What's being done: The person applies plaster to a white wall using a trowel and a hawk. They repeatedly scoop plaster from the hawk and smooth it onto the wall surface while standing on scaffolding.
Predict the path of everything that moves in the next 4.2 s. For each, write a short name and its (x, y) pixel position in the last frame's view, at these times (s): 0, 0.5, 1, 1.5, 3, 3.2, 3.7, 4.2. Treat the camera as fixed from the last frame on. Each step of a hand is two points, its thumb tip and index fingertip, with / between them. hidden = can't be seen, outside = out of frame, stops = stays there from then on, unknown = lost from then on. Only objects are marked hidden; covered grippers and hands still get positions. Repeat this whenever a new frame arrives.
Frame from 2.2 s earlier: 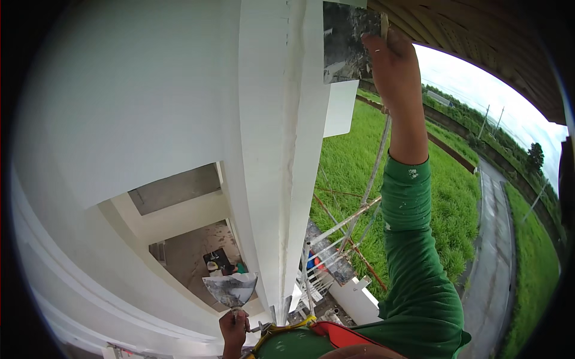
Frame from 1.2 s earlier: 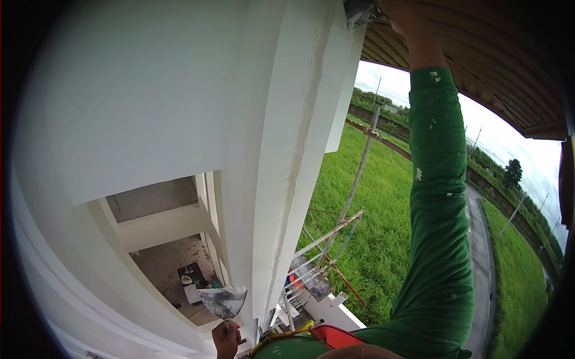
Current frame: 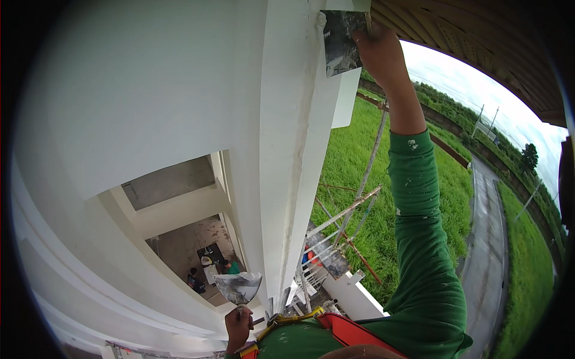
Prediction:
rectangular steel plastering scraper: (345, 40) (336, 62) (328, 89) (318, 131) (301, 221) (290, 259) (303, 280) (336, 234)
wide triangular putty knife: (239, 289) (237, 289) (237, 290) (236, 290) (247, 284) (273, 292) (262, 266) (242, 298)
left hand: (246, 308)/(251, 315) (245, 309)/(249, 317) (244, 310)/(249, 318) (243, 311)/(248, 318) (245, 306)/(252, 316) (252, 300)/(258, 315) (253, 286)/(249, 284) (243, 314)/(239, 315)
right hand: (353, 32)/(364, 22) (345, 59)/(352, 57) (336, 89)/(341, 89) (326, 133)/(328, 128) (311, 230)/(310, 218) (313, 262)/(305, 254) (315, 273)/(304, 272) (352, 236)/(340, 232)

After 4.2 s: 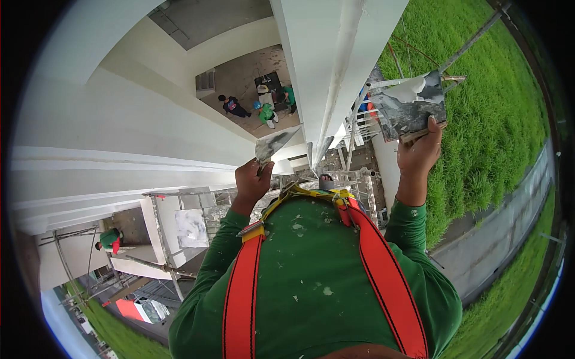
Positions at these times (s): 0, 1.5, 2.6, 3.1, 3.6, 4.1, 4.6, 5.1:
rectangular steel plastering scraper: (410, 107) (392, 23) (389, 23) (396, 21) (407, 22) (403, 87) (349, 158) (384, 114)
wide triangular putty knife: (273, 144) (274, 180) (272, 178) (271, 175) (269, 177) (283, 147) (301, 121) (306, 152)
left hand: (269, 165)/(265, 165) (275, 202)/(271, 206) (273, 199)/(267, 205) (272, 197)/(266, 203) (271, 199)/(265, 205) (279, 177)/(283, 190) (295, 161)/(296, 174) (285, 166)/(278, 159)
right hand: (429, 120)/(416, 107) (385, 25)/(428, 14) (377, 24)/(423, 18) (386, 23)/(428, 19) (400, 24)/(436, 22) (406, 70)/(370, 59) (349, 136)/(335, 115) (362, 110)/(400, 112)

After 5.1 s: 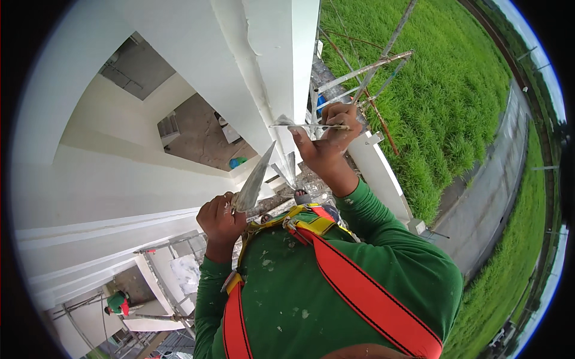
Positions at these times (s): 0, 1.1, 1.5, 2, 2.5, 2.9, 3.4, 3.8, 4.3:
rectangular steel plastering scraper: (310, 125) (292, 66) (293, 63) (291, 64) (292, 64) (305, 57) (314, 102) (292, 162) (318, 130)
wide triangular putty knife: (254, 182) (219, 192) (220, 193) (220, 192) (219, 192) (217, 193) (242, 174) (234, 157) (274, 183)
left hand: (238, 201)/(230, 196) (232, 214)/(230, 227) (233, 215)/(231, 226) (231, 215)/(231, 221) (230, 214)/(229, 222) (230, 216)/(228, 224) (239, 204)/(246, 215) (234, 193)/(242, 205) (254, 203)/(243, 203)
right hand: (288, 128)/(326, 117) (277, 67)/(307, 59) (277, 63)/(310, 57) (277, 64)/(310, 58) (277, 64)/(308, 58) (292, 56)/(322, 52) (314, 81)/(287, 89) (278, 142)/(274, 137) (299, 128)/(337, 119)

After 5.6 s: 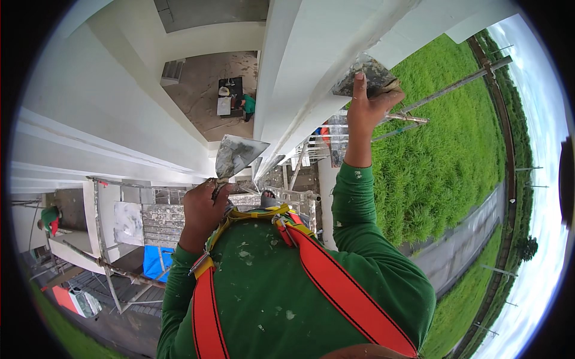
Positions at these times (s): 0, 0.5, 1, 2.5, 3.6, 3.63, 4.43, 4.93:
rectangular steel plastering scraper: (365, 77) (367, 78) (383, 84) (375, 77) (359, 111) (356, 108) (469, 12) (388, 142)
wide triangular putty knife: (236, 156) (233, 156) (229, 156) (215, 149) (216, 146) (217, 146) (223, 156) (216, 143)
left hand: (229, 187)/(220, 191) (227, 185)/(217, 191) (223, 186)/(212, 193) (205, 178)/(214, 195) (205, 177)/(212, 194) (206, 177)/(212, 194) (212, 182)/(217, 200) (202, 181)/(210, 198)
right hand: (357, 72)/(384, 81) (361, 73)/(387, 80) (383, 81)/(401, 89) (395, 80)/(395, 75) (385, 119)/(387, 113) (373, 115)/(375, 110) (504, 31)/(512, 26) (428, 173)/(435, 157)

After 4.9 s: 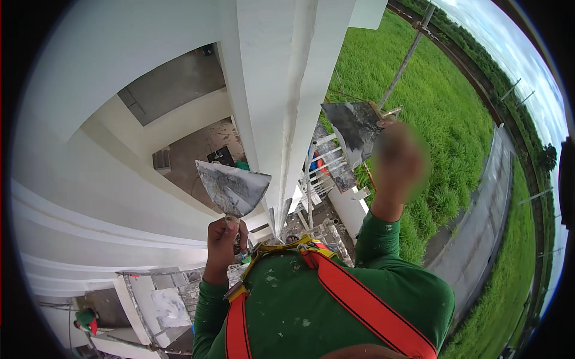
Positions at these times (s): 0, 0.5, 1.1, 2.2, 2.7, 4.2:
rectangular steel plastering scraper: (353, 128) (274, 167) (386, 35) (310, 104) (307, 132) (318, 94)
right hand: (394, 133)/(391, 119) (273, 201)/(275, 181) (375, 50)/(387, 43) (312, 121)/(298, 103) (313, 147)/(313, 130) (321, 95)/(326, 88)

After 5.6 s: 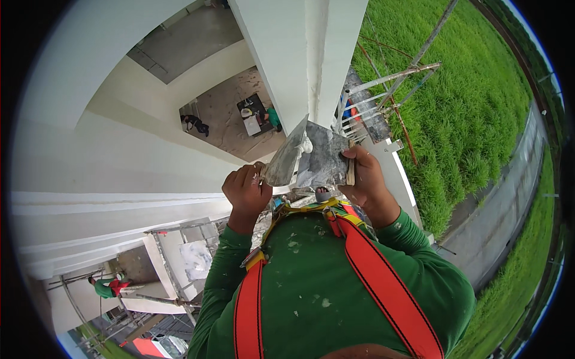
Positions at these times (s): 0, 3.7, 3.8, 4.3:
rectangular steel plastering scraper: (324, 156) (236, 197) (234, 198) (213, 220)
wide triangular putty knife: (287, 159) (265, 302) (267, 302) (267, 294)
left hand: (265, 174)/(261, 166) (275, 298)/(280, 302) (277, 298)/(282, 302) (275, 292)/(283, 295)
right hand: (344, 149)/(325, 143) (236, 193)/(241, 193) (233, 193)/(237, 193) (211, 217)/(211, 214)

